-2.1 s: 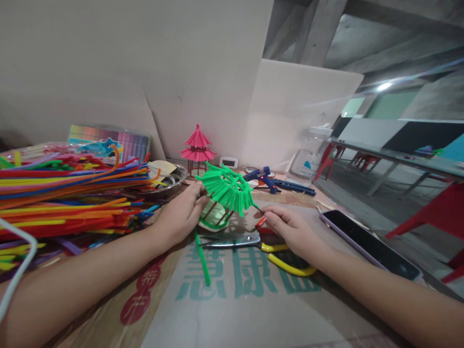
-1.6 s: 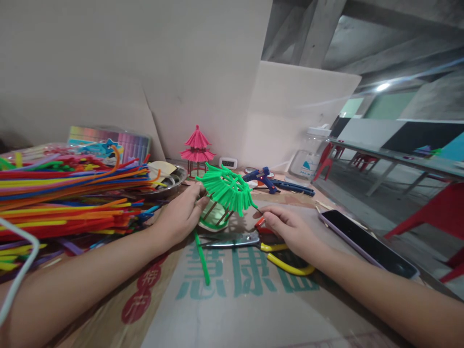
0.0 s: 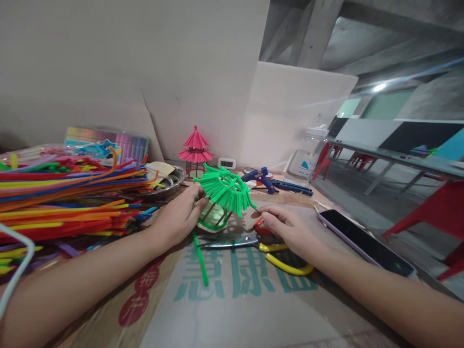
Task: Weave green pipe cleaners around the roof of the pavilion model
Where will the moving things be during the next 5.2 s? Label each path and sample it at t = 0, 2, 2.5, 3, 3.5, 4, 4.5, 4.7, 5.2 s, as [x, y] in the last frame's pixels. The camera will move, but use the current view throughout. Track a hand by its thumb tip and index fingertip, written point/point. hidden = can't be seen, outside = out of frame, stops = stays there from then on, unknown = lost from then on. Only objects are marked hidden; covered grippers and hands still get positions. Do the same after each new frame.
right hand: [258, 213]/[252, 221] [259, 212]/[257, 225] [258, 212]/[258, 226] [261, 223]/[252, 215] [267, 218]/[257, 212] [268, 218]/[256, 215] stops

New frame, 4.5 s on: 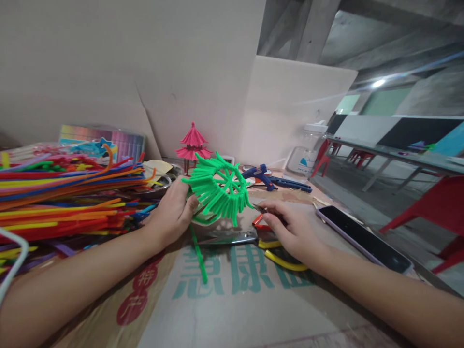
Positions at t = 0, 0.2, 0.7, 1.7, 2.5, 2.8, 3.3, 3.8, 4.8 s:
left hand: [200, 197]/[203, 189] [199, 197]/[204, 188] [200, 196]/[200, 196] [201, 196]/[201, 197] [199, 195]/[200, 193] [199, 196]/[201, 193] [198, 195]/[198, 195] [200, 196]/[198, 196] [211, 208]/[203, 205]
right hand: [266, 214]/[256, 211] [264, 215]/[255, 212] [264, 215]/[254, 213] [264, 214]/[253, 212] [264, 212]/[256, 208] [265, 213]/[254, 210] [261, 215]/[249, 217] [256, 215]/[248, 219] [263, 205]/[254, 208]

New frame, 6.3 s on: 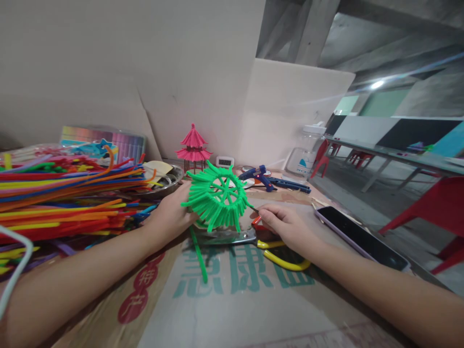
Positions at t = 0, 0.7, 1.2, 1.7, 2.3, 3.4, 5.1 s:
left hand: [206, 204]/[215, 191] [205, 205]/[214, 195] [204, 205]/[213, 195] [205, 204]/[217, 188] [205, 204]/[215, 192] [204, 205]/[214, 193] [212, 211]/[218, 205]

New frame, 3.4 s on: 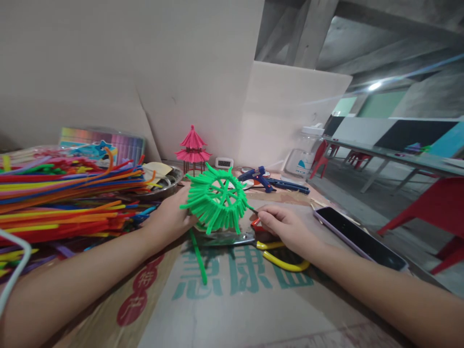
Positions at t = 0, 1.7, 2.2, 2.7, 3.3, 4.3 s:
short thin brown stick: [254, 211] [254, 211] [248, 217] [241, 224] [239, 222] [242, 221]
left hand: [203, 207]/[213, 195] [211, 213]/[217, 206] [211, 212]/[207, 201] [210, 211]/[203, 199] [209, 210]/[201, 199] [209, 213]/[206, 201]
right hand: [254, 213]/[254, 225] [256, 214]/[248, 223] [251, 222]/[243, 224] [246, 231]/[239, 230] [243, 231]/[237, 229] [246, 228]/[243, 232]

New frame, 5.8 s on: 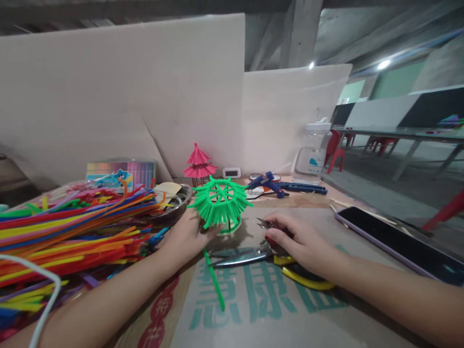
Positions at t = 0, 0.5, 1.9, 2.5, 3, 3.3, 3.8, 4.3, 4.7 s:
green pipe-cleaner pavilion model: [220, 204] [220, 205] [224, 211] [225, 212] [226, 212] [227, 212] [228, 212] [225, 210] [224, 209]
short thin brown stick: [262, 221] [261, 221] [270, 212] [272, 207] [270, 208] [271, 207] [275, 207] [269, 216] [268, 220]
left hand: [220, 223]/[219, 215] [216, 218]/[211, 203] [206, 229]/[216, 223] [210, 227]/[218, 223] [210, 228]/[217, 225] [211, 228]/[221, 221] [212, 227]/[221, 221] [211, 223]/[223, 214] [212, 223]/[223, 215]
right hand: [265, 229]/[260, 230] [264, 230]/[260, 229] [273, 216]/[269, 223] [277, 208]/[265, 217] [276, 208]/[267, 219] [275, 210]/[271, 221] [278, 210]/[269, 220] [274, 217]/[269, 228] [272, 220]/[267, 230]

